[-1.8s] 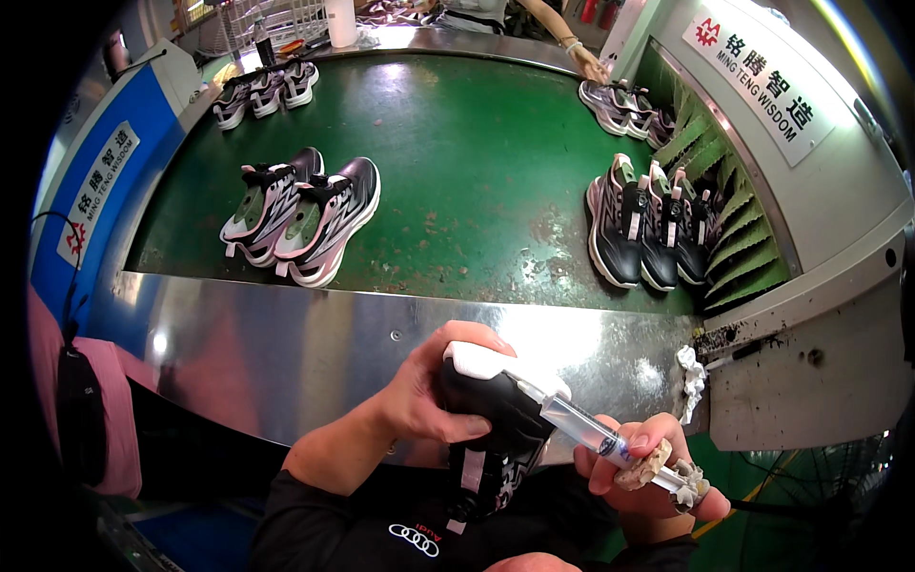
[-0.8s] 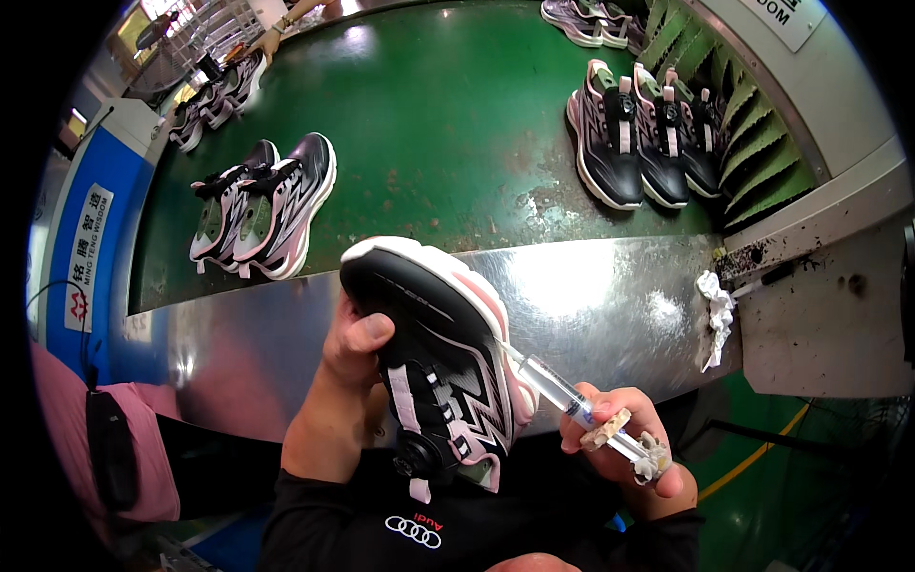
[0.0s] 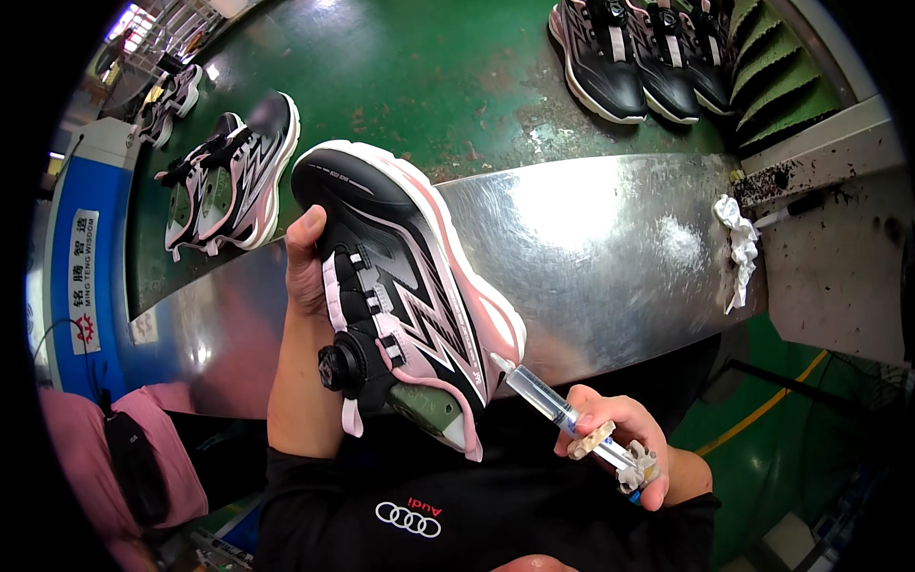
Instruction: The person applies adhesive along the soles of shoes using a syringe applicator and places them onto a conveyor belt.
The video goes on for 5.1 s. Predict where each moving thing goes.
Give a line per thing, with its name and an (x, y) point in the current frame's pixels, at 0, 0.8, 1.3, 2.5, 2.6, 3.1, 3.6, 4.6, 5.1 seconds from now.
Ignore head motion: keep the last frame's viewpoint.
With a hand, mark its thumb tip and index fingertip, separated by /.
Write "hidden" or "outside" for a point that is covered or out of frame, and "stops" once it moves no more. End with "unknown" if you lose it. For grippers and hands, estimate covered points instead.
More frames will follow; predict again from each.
clear syringe applicator: (569, 419) (565, 416) (537, 401) (515, 438) (520, 444) (569, 517) (624, 525) (581, 489) (575, 485)
black and pink sneaker: (407, 300) (383, 312) (359, 321) (412, 361) (417, 357) (420, 366) (463, 352) (480, 328) (440, 350)
left hand: (292, 207)/(362, 162) (289, 222)/(328, 202) (255, 317)/(277, 293) (362, 470)/(378, 400) (380, 472)/(395, 403) (432, 474)/(473, 417) (522, 425)/(549, 359) (544, 398)/(573, 365) unknown
right hand: (658, 516)/(572, 423) (622, 509)/(563, 419) (567, 503)/(537, 407) (537, 543)/(510, 449) (541, 553)/(512, 452) outside/(564, 537) outside/(609, 555) (529, 548)/(555, 512) (535, 532)/(552, 505)

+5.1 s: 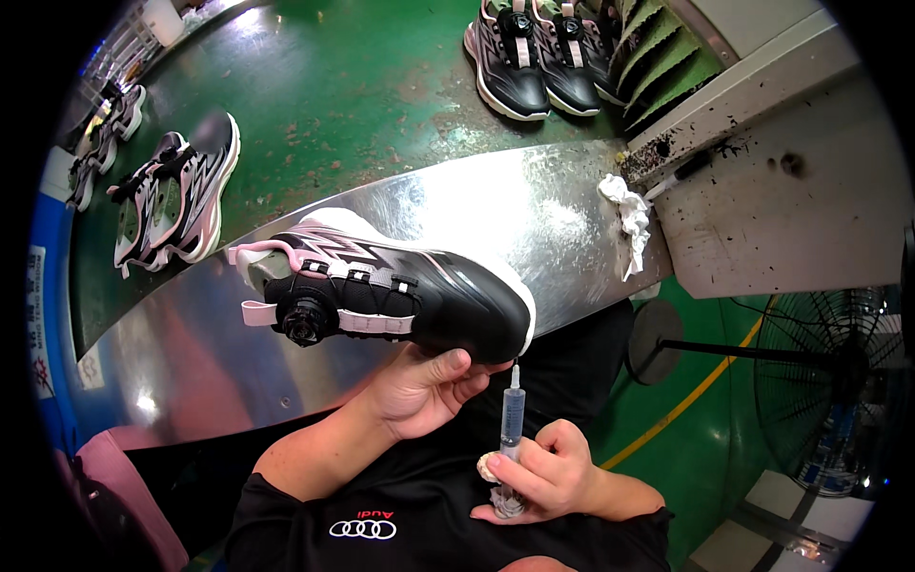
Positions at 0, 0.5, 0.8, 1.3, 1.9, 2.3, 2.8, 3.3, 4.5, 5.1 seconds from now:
clear syringe applicator: (509, 443) (552, 392) (491, 328) (410, 296) (394, 291) (505, 265) (497, 260) (501, 267) (582, 301) (531, 322)
black and pink sneaker: (360, 316) (332, 340) (313, 325) (305, 317) (301, 312) (292, 286) (437, 58) (428, 61) stops
black and pink sneaker: (196, 193) (196, 193) (196, 193) (196, 193) (196, 193) (196, 193) (196, 193) (196, 193) (318, 269) (293, 337)
right hand: (484, 499)/(490, 461) (500, 469)/(541, 404) (461, 436)/(485, 334) (386, 425)/(408, 295) (379, 417)/(388, 286) (454, 375)/(493, 267) (448, 352)/(496, 265) (455, 357)/(496, 271) (572, 345)/(590, 265) (716, 425)/(533, 298)

